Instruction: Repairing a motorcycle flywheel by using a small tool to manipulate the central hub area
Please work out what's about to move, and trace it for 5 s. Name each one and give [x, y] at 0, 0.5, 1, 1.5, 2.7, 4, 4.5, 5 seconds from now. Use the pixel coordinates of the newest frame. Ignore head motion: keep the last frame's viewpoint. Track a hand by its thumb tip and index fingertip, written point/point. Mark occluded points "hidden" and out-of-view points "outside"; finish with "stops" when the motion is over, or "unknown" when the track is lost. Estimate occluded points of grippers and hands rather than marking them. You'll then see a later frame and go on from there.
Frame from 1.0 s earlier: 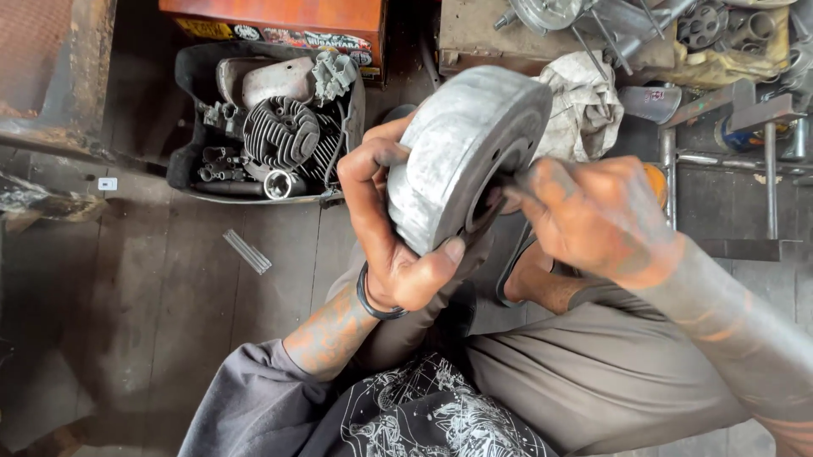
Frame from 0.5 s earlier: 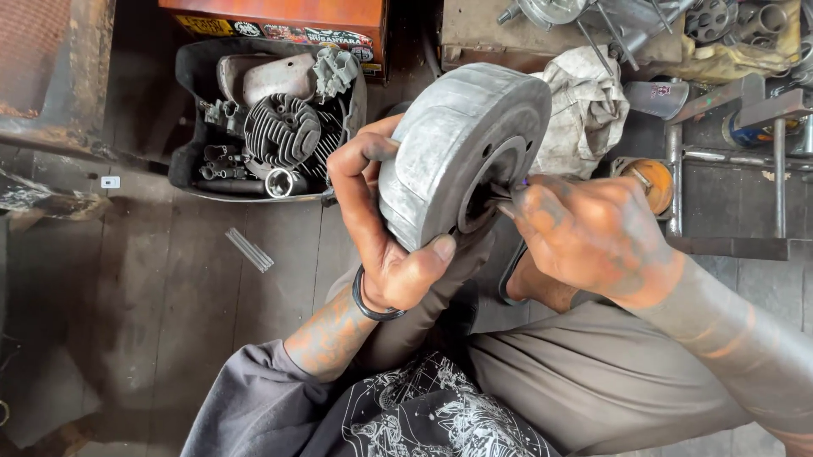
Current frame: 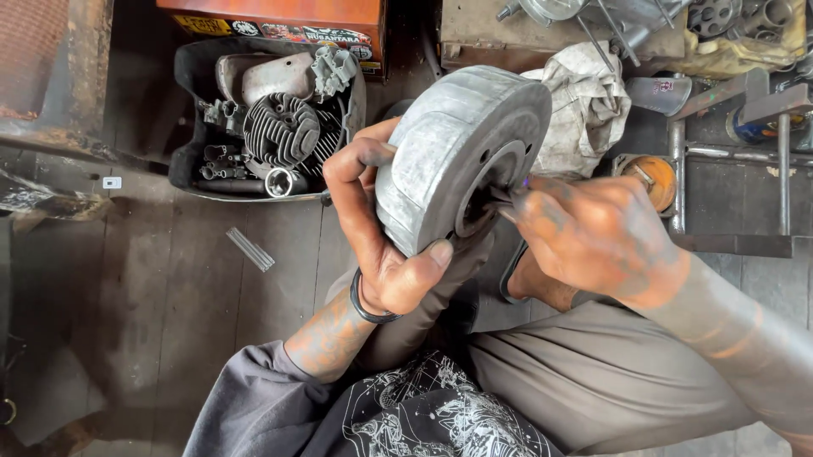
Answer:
small dark hand tool: [502, 197] [501, 192] [497, 187] [495, 185] [498, 181] [491, 181] [490, 176] [496, 189]
left hand: [436, 245]/[387, 161] [440, 245]/[390, 158] [447, 241]/[391, 153] [443, 244]/[393, 155] [447, 242]/[397, 152] [438, 233]/[390, 138] [430, 229]/[382, 135] [435, 237]/[386, 139]
right hand: [536, 198]/[534, 208] [543, 196]/[536, 206] [521, 194]/[540, 203] [500, 205]/[529, 184] [518, 192]/[539, 199] [533, 176]/[532, 201] [529, 183]/[521, 194] [530, 187]/[533, 207]

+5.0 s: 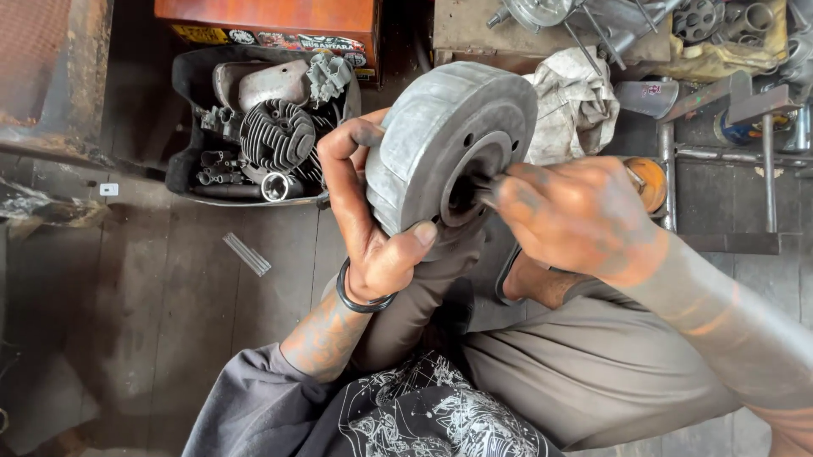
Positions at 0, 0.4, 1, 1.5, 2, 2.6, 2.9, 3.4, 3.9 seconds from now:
small dark hand tool: [484, 185] [486, 191] [487, 189] [470, 180] [483, 187] [482, 187] [487, 184] [496, 199] [494, 195]
left hand: [422, 227]/[376, 135] [423, 227]/[381, 138] [422, 226]/[378, 136] [424, 225]/[378, 133] [416, 221]/[371, 134] [416, 225]/[367, 138] [424, 225]/[372, 141] [436, 240]/[384, 158] [437, 240]/[390, 157]
right hand: [517, 183]/[520, 202] [521, 189]/[524, 204] [521, 185]/[521, 201] [513, 176]/[509, 197] [527, 180]/[516, 193] [513, 181]/[523, 198] [521, 182]/[523, 197] [525, 198]/[539, 214] [526, 198]/[536, 218]

